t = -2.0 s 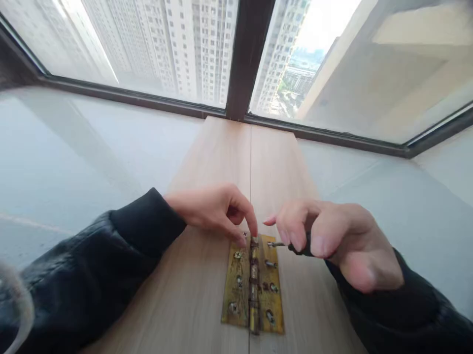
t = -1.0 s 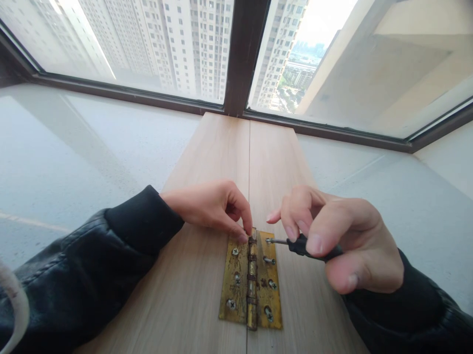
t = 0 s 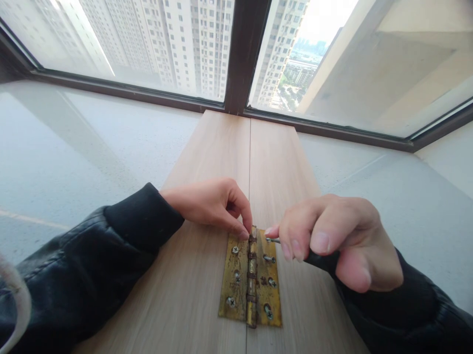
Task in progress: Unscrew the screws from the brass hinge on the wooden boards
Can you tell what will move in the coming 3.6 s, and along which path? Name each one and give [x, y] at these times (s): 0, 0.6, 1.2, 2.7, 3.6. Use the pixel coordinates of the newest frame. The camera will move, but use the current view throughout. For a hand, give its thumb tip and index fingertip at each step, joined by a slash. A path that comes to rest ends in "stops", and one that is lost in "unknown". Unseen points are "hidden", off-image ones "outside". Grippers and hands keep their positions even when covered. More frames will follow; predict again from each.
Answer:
black-handled screwdriver: [307, 250] [311, 249] [318, 235] [317, 233] [297, 228]
metal screw: [269, 239] [268, 238] [267, 239] [266, 236] [260, 227]
left hand: [251, 244]/[247, 237] [253, 240]/[248, 237] [252, 241]/[246, 237] [252, 245]/[240, 235] [263, 225]/[262, 228]
right hand: [357, 307]/[319, 247] [368, 318]/[317, 242] [365, 246]/[318, 236] [376, 229]/[307, 231] [346, 250]/[304, 211]

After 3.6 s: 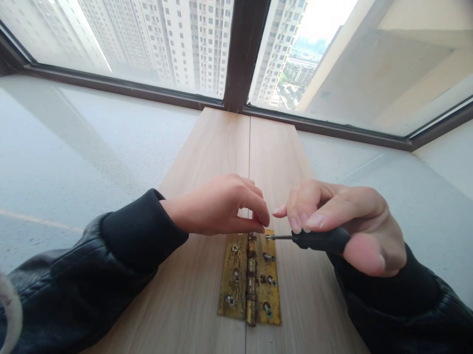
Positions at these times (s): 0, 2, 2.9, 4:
black-handled screwdriver: [310, 239] [318, 238] [321, 236] [373, 175]
metal screw: [268, 237] hidden [277, 243] hidden
left hand: [268, 230]/[266, 233] [278, 242]/[271, 243] [277, 244]/[277, 248] [278, 251]/[263, 241]
right hand: [369, 267]/[319, 221] [316, 252]/[322, 232] [336, 230]/[327, 228] [400, 157]/[430, 134]

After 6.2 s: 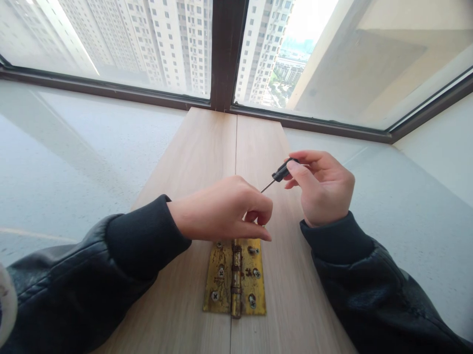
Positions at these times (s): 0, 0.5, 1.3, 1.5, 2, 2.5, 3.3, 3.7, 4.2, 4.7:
black-handled screwdriver: [279, 174] [281, 180] [276, 179] [273, 179] [272, 181] [276, 214] [245, 236] [226, 257] [196, 268] [222, 274]
metal screw: [219, 245] [219, 245] [219, 245] [219, 245] [219, 245] [219, 245] [219, 245] [217, 262] [209, 263] [214, 261]
left hand: [270, 236]/[259, 229] [244, 191]/[233, 194] [240, 194]/[241, 194] [240, 193]/[242, 194] [241, 196]/[246, 195] [245, 186]/[244, 191] [236, 165]/[211, 182] [229, 167]/[202, 174] stops
right hand: [287, 163]/[289, 157] [290, 167]/[292, 161] [285, 166]/[289, 160] [285, 168]/[288, 162] [282, 171]/[286, 165] [291, 199]/[293, 183] [265, 227]/[262, 216] [234, 277]/[243, 239] [236, 291]/[201, 251] unknown

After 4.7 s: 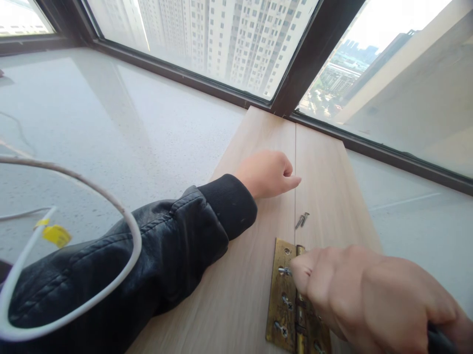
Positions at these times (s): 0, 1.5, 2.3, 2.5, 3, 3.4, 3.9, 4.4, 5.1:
black-handled screwdriver: [362, 305] [360, 298] [359, 302] [348, 290] [356, 296] [354, 290] [350, 282] [348, 292] [348, 285]

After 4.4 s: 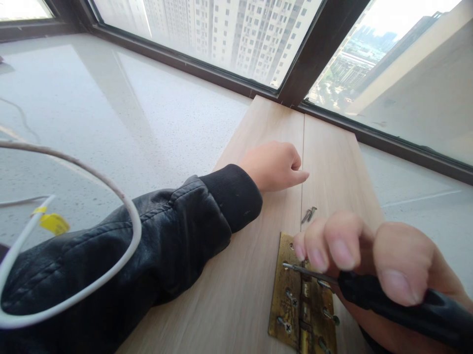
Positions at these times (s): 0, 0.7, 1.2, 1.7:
black-handled screwdriver: [366, 293] [365, 284] [365, 296] [381, 312]

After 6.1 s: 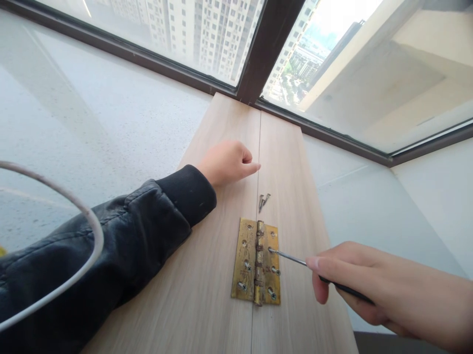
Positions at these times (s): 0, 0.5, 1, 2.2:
black-handled screwdriver: [321, 273] [318, 273] [315, 272] [324, 263]

